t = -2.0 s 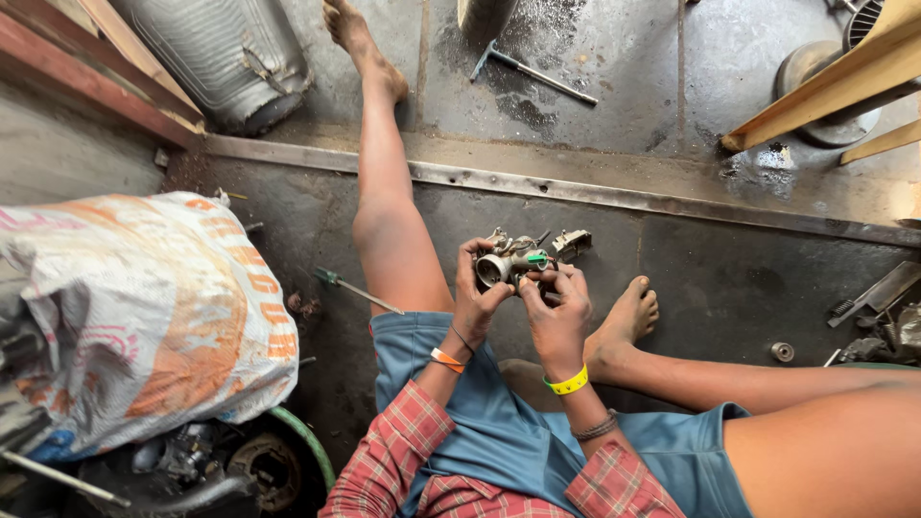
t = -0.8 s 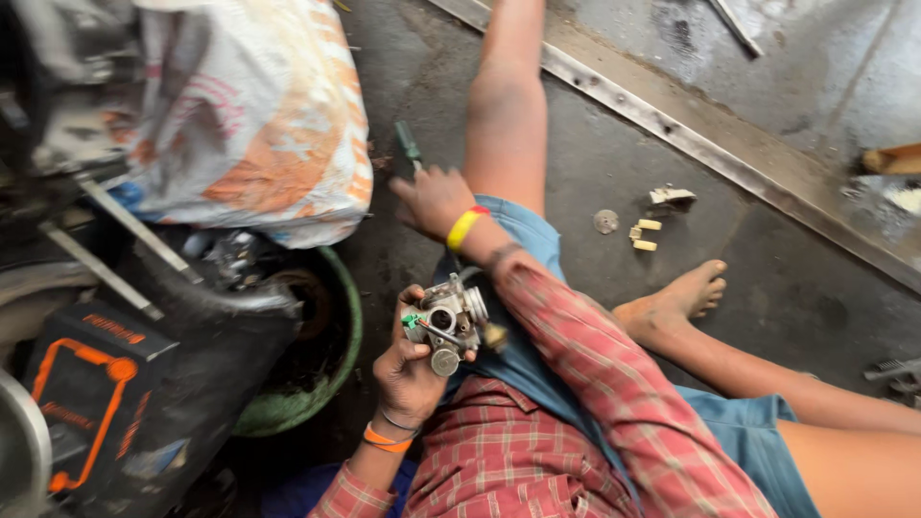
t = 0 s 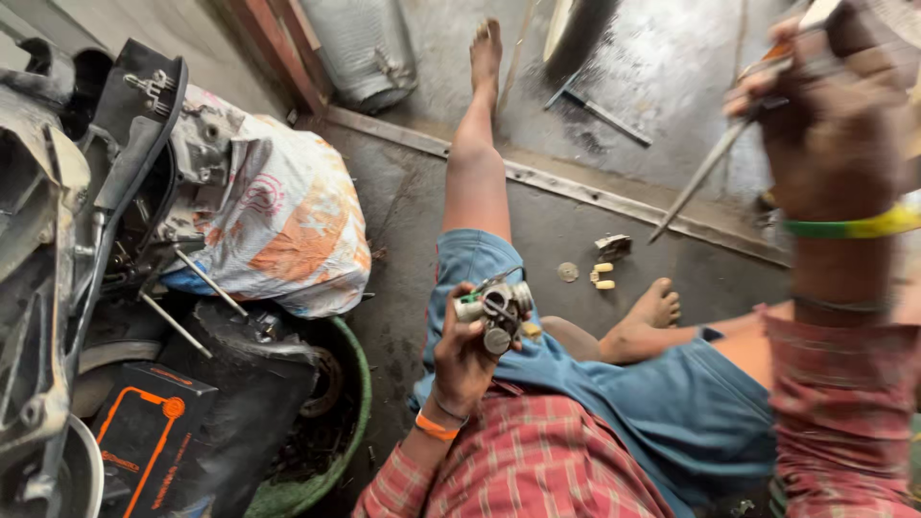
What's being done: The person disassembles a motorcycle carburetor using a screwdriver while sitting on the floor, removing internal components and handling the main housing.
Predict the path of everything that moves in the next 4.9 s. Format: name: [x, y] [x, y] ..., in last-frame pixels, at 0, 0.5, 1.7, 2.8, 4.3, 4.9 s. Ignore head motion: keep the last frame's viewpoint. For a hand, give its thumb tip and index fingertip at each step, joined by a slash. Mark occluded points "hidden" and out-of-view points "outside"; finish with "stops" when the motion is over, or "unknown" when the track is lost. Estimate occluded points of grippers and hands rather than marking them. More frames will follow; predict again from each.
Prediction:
metal carburetor body: [498, 309] [584, 298] [583, 151] [606, 143] [608, 154] [609, 153]
long green-handled screwdriver: [734, 132] outside [759, 116] [757, 137] [753, 144] [748, 140]
left hand: [476, 325]/[473, 284] [561, 312]/[562, 268] [554, 127]/[555, 132] [586, 123]/[581, 128] [594, 130]/[589, 136] [594, 129]/[590, 135]
right hand: [793, 53]/[786, 46] outside [735, 24]/[745, 19] [733, 46]/[753, 31] [688, 89]/[714, 73] [689, 88]/[710, 82]

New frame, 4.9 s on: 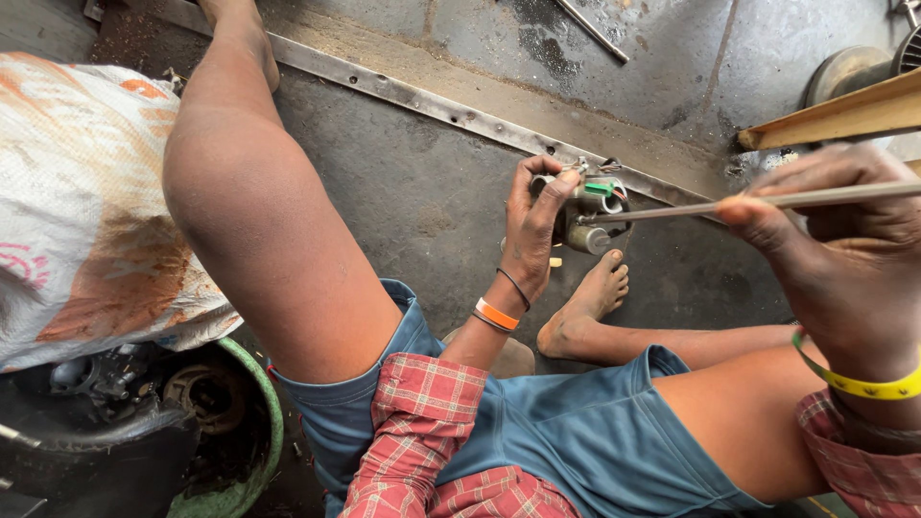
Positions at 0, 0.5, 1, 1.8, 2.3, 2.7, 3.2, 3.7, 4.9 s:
long green-handled screwdriver: [763, 203] [760, 202] [762, 243] [775, 220] [780, 197] [771, 187] [767, 190] [752, 192] [748, 177]
left hand: [570, 177]/[561, 169] [563, 174]/[557, 166] [565, 174]/[557, 167] [565, 174]/[556, 169] [565, 173]/[554, 167] [567, 171]/[554, 165] [567, 171]/[554, 164] [566, 169]/[550, 163] [563, 164]/[546, 156]
right hand: [727, 204]/[762, 201] [757, 215]/[771, 192] [718, 249]/[747, 203] [758, 227]/[770, 210] [745, 213]/[753, 191] [768, 190]/[777, 171] [785, 176]/[809, 139] [787, 196]/[811, 150] [833, 165]/[831, 179]

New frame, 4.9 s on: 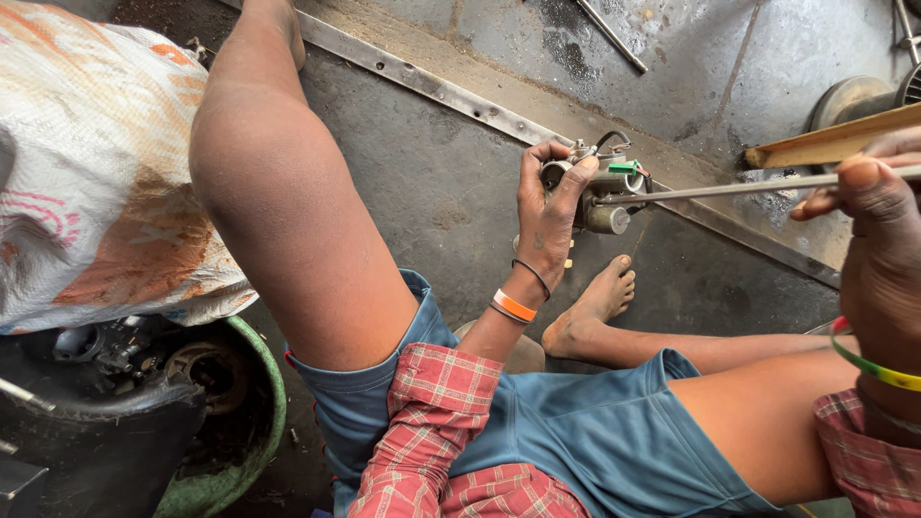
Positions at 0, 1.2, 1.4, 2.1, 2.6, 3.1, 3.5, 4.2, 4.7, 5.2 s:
metal carburetor body: [599, 191] [595, 193] [594, 203] [564, 245] [543, 266] [551, 243] [557, 268] [553, 283] [537, 263] [534, 249]
long green-handled screwdriver: [770, 186] [775, 183] [776, 212] outside [671, 296] [734, 303] [894, 368] [829, 343] [820, 443] [733, 442]
left hand: [587, 163]/[569, 155] [585, 167]/[569, 161] [583, 170]/[572, 169] [574, 194]/[573, 208] [550, 228]/[553, 240] [538, 206]/[547, 213] [572, 217]/[590, 239] [572, 250]/[575, 251] [566, 224]/[577, 232] [557, 222]/[563, 233]
right hand: [857, 177]/[853, 192] [883, 170]/[848, 165] [913, 192]/[876, 200] outside [688, 261]/[656, 261] [855, 208]/[796, 165] [796, 417]/[776, 408] [739, 352]/[731, 344] [746, 473]/[728, 472] [671, 484]/[661, 489]

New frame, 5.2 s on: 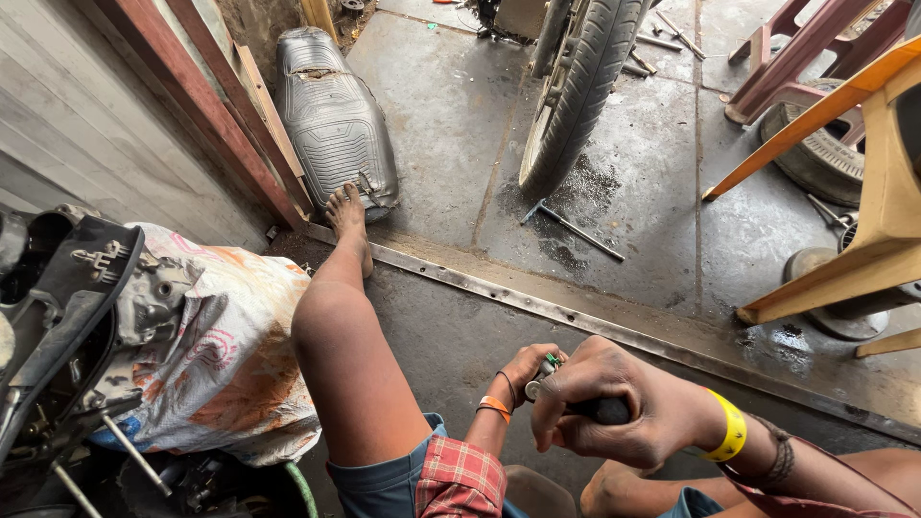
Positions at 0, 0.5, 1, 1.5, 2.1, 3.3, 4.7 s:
metal carburetor body: [544, 376] [543, 380] [547, 379] [544, 369] [542, 370] [543, 367] [543, 346]
long green-handled screwdriver: [599, 407] [607, 409] [615, 401] [601, 421] [580, 420] [572, 319] [606, 310]
left hand: [558, 350]/[567, 361] [556, 352]/[567, 361] [550, 347]/[561, 351] [553, 335]/[562, 342] [553, 344]/[560, 345] [536, 324]/[550, 333] [527, 312]/[533, 317]
right hand: [568, 441]/[563, 446] [568, 416]/[570, 422] [581, 405]/[575, 400] [542, 439]/[557, 414] [530, 428]/[544, 426] [524, 328]/[542, 319] [556, 298]/[584, 291]

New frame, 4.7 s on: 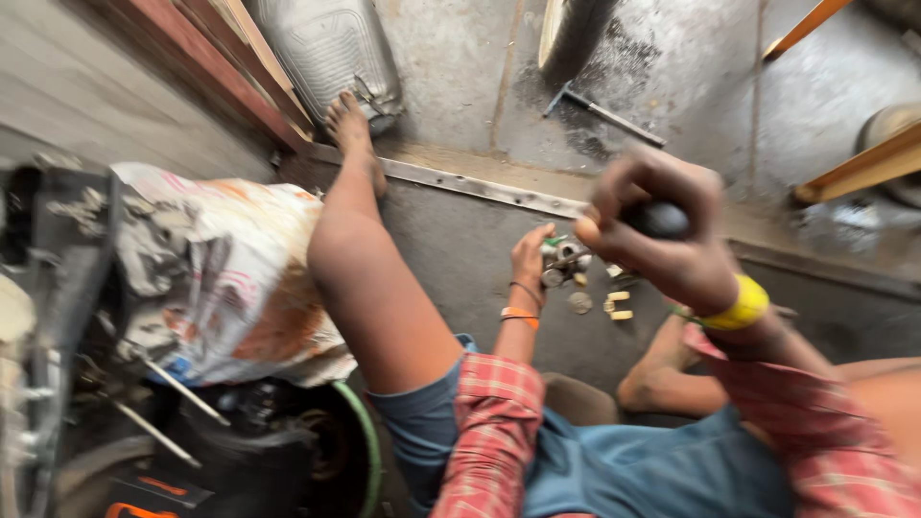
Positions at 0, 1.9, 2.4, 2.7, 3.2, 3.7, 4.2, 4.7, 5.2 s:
metal carburetor body: [563, 260] [546, 217] [533, 217] [543, 222] [567, 232] [566, 246] [569, 244] [566, 242] [570, 249]
long green-handled screwdriver: [651, 222] hidden [734, 236] [738, 235] [745, 233] [762, 244] [726, 254] [717, 251] [716, 258]
left hand: [545, 225]/[551, 230] [513, 206]/[554, 196] [512, 212]/[554, 201] [515, 208]/[552, 198] [547, 203]/[562, 189] [557, 209]/[548, 206] [554, 207]/[556, 184] [547, 200]/[546, 194] [561, 208]/[560, 197]

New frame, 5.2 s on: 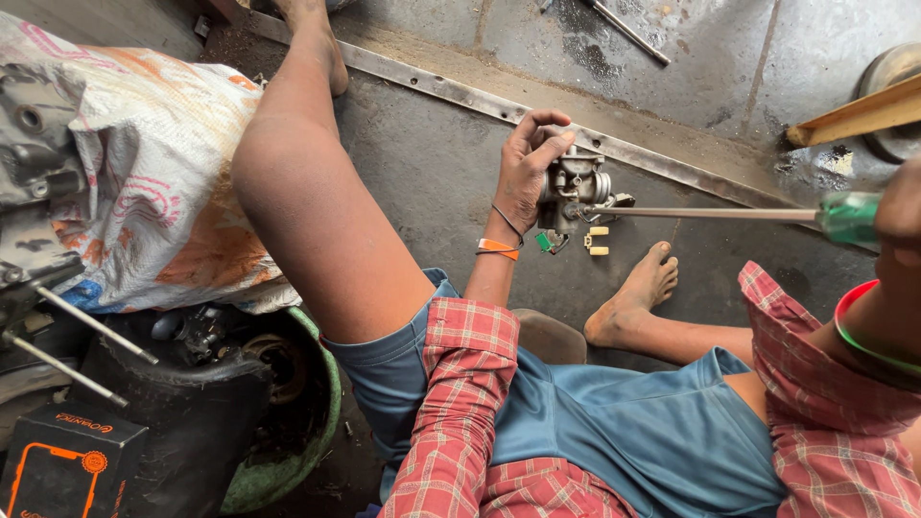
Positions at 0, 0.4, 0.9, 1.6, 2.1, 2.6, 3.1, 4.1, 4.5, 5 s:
metal carburetor body: [571, 189] [566, 189] [543, 172] [565, 169] [540, 168] [540, 161] [518, 158] [491, 117] [518, 187] [532, 200]
long green-handled screwdriver: [763, 214] [760, 217] [755, 197] [763, 216] [750, 227] [772, 227] [636, 210] [633, 91] [690, 203] [648, 212]
left hand: [567, 139]/[566, 126] [564, 135]/[545, 129] [530, 121]/[498, 129] [549, 119]/[521, 121] [520, 117]/[477, 123] [505, 104]/[474, 117] [480, 104]/[450, 107] [443, 119]/[443, 100] [483, 170]/[509, 170] [501, 170]/[516, 177]
right hand: outside/[899, 210] outside/[886, 211] [917, 237]/[867, 231] [917, 248]/[867, 234] [920, 253]/[865, 235] [805, 177]/[781, 154] [548, 136]/[551, 142] [608, 88]/[630, 85] [631, 231]/[636, 227] [640, 181]/[641, 178]

